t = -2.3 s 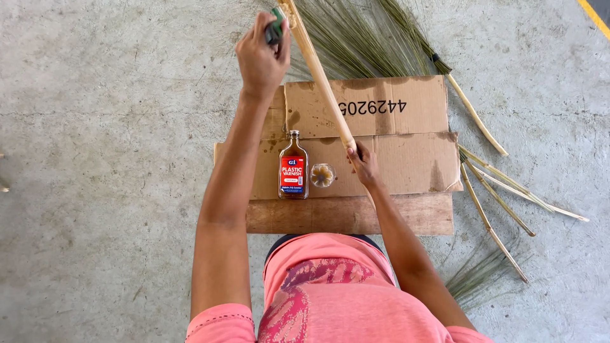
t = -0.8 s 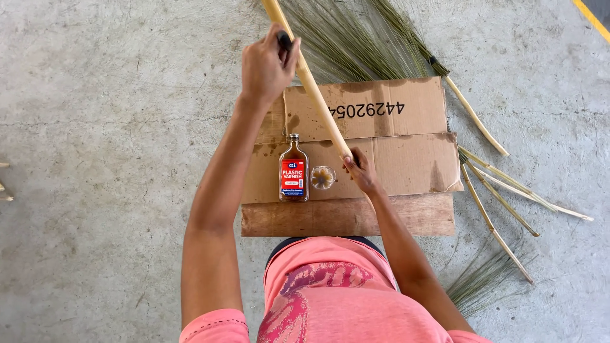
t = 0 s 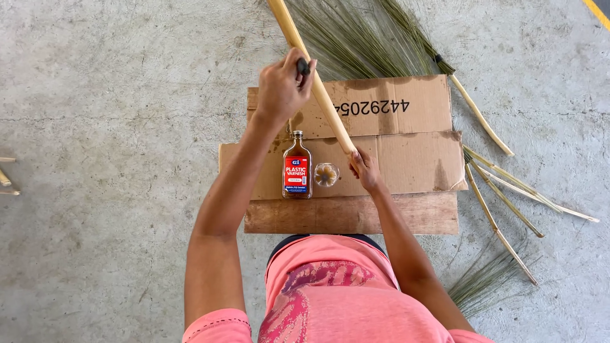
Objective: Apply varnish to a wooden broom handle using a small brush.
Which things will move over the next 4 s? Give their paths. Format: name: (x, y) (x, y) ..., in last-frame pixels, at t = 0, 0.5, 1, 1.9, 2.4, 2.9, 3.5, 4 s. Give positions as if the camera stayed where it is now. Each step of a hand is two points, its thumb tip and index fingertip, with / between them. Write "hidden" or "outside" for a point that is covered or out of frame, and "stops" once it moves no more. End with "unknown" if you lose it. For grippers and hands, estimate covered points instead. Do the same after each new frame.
grass broom with long wooden handle: (326, 103) (327, 104) (323, 106) (331, 102) (342, 113) (341, 107) (334, 100) (333, 98)
small green and black paintbrush: (302, 68) (299, 59) (300, 50) (308, 37) (349, 67) (349, 50) (284, 6) (278, 2)
left hand: (315, 62)/(303, 68) (312, 52)/(300, 59) (309, 37)/(299, 43) (321, 29)/(313, 34) (357, 61)/(344, 61) (353, 52)/(348, 43) outside/(293, 2) outside/(286, 2)
right hand: (354, 149)/(346, 150) (350, 151)/(345, 155) (340, 159)/(343, 152) (340, 162)/(347, 151) (343, 158)/(352, 152) stops

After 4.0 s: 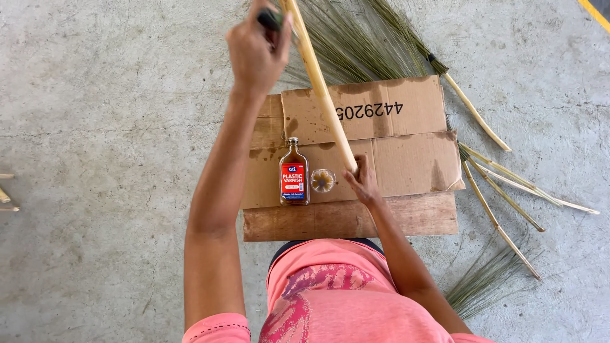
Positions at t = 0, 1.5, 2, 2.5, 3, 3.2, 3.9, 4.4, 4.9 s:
grass broom with long wooden handle: (329, 109) (341, 114) (348, 113) (353, 122) (342, 119) (341, 120) (341, 122) (348, 132) (397, 159)
small green and black paintbrush: (273, 20) (298, 80) (319, 102) (325, 104) (308, 103) (314, 111) (296, 100) (263, 93) (286, 130)
left hand: (289, 17)/(280, 19) (308, 79)/(301, 86) (330, 106)/(321, 104) (338, 109)/(328, 112) (318, 106)/(309, 105) (324, 113)/(314, 110) (303, 103)/(295, 102) (263, 106)/(256, 97) (290, 136)/(295, 132)
right hand: (344, 169)/(351, 160) (357, 160)/(356, 162) (367, 154)/(358, 163) (371, 150)/(358, 160) (367, 149)/(355, 163) (349, 155)/(349, 161) (351, 158)/(346, 158) (355, 160)/(354, 171) (374, 79)/(369, 103)

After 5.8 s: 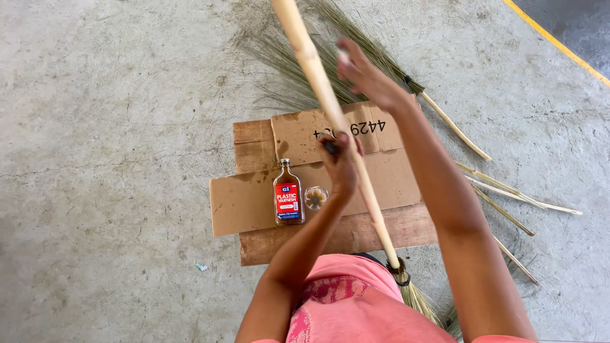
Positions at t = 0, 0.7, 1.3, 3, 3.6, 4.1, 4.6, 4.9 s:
grass broom with long wooden handle: (358, 170) (338, 174) (338, 172) (248, 110) (354, 172) (353, 178) (350, 169) (347, 166)
small green and black paintbrush: (330, 146) (299, 132) (304, 149) (8, 74) (311, 149) (280, 60) (322, 133) (318, 131)
left hand: (346, 133)/(338, 138) (308, 118)/(304, 125) (316, 135)/(310, 143) (16, 52)/(31, 64) (320, 132)/(317, 140) (306, 54)/(289, 58) (346, 128)/(332, 128) (339, 121)/(327, 122)
right hand: (338, 61)/(336, 44) (369, 256)/(375, 255) (360, 231)/(370, 217) unknown

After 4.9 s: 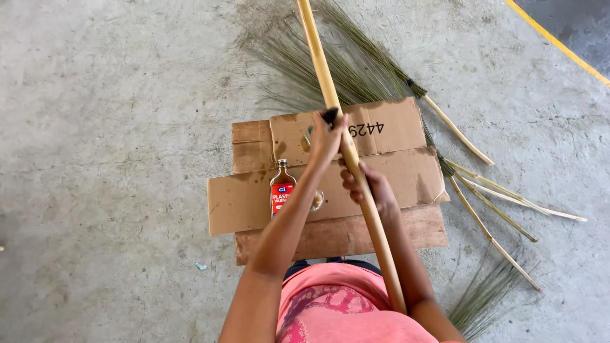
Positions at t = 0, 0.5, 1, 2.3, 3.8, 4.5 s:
grass broom with long wooden handle: (351, 160) (370, 168) (365, 174) (345, 156) (339, 149) (337, 147)
small green and black paintbrush: (322, 124) (296, 143) (308, 200) (275, 73) (337, 23) (331, 30)
left hand: (344, 114)/(332, 115) (308, 137)/(305, 138) (305, 204)/(310, 199) (279, 66)/(277, 71) (343, 27)/(330, 22) (341, 29)/(326, 24)
right hand: (360, 163)/(343, 163) (355, 125)/(362, 95) (346, 119)/(355, 91) (352, 142)/(339, 134) (347, 143)/(332, 148) (331, 144)/(328, 142)

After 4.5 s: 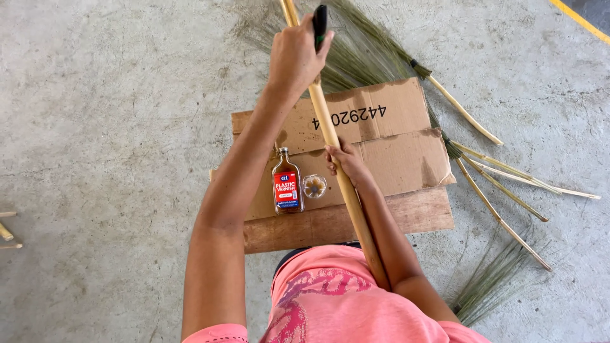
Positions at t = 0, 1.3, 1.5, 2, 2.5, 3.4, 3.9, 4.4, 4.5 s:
small green and black paintbrush: (319, 30) (322, 24) (327, 18) (271, 4) (258, 28) (314, 43) (274, 50) (291, 56) (303, 71)
left hand: (329, 29)/(314, 25) (331, 26)/(317, 12) (337, 14)/outside outside/(281, 6) (276, 24)/(265, 34) (318, 43)/(307, 35) (279, 38)/(274, 50) (308, 47)/(300, 58) (317, 58)/(306, 71)
right hand: (327, 145)/(324, 143) (335, 138)/(328, 134) (340, 138)/(326, 129) (325, 147)/(330, 135) (337, 157)/(322, 156) (324, 163)/(333, 138) (343, 158)/(331, 149) (351, 154)/(332, 139) (349, 153)/(332, 139)

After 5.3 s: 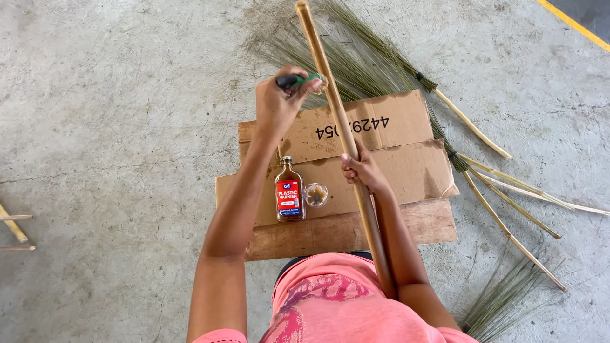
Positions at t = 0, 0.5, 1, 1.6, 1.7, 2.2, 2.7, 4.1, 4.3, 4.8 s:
grass broom with long wooden handle: (351, 151) (338, 152) (335, 158) (343, 155) (343, 155) (341, 162) (343, 163) (336, 175) (345, 180) (343, 173)
small green and black paintbrush: (301, 82) (308, 81) (302, 85) (310, 107) (310, 103) (299, 104) (287, 111) (287, 117) (288, 123) (312, 134)
left hand: (313, 78)/(308, 81) (317, 79)/(315, 80) (308, 84)/(302, 90) (311, 101)/(308, 105) (310, 96)/(305, 101) (302, 101)/(298, 108) (287, 108)/(285, 113) (288, 111)/(286, 114) (286, 119)/(286, 121) (314, 129)/(312, 132)
right hand: (342, 155)/(345, 135) (348, 151)/(334, 151) (330, 161)/(328, 149) (340, 155)/(340, 146) (340, 155)/(339, 144) (343, 159)/(342, 147) (335, 169)/(339, 158) (340, 172)/(332, 167) (344, 174)/(343, 167) (340, 178)/(342, 168)

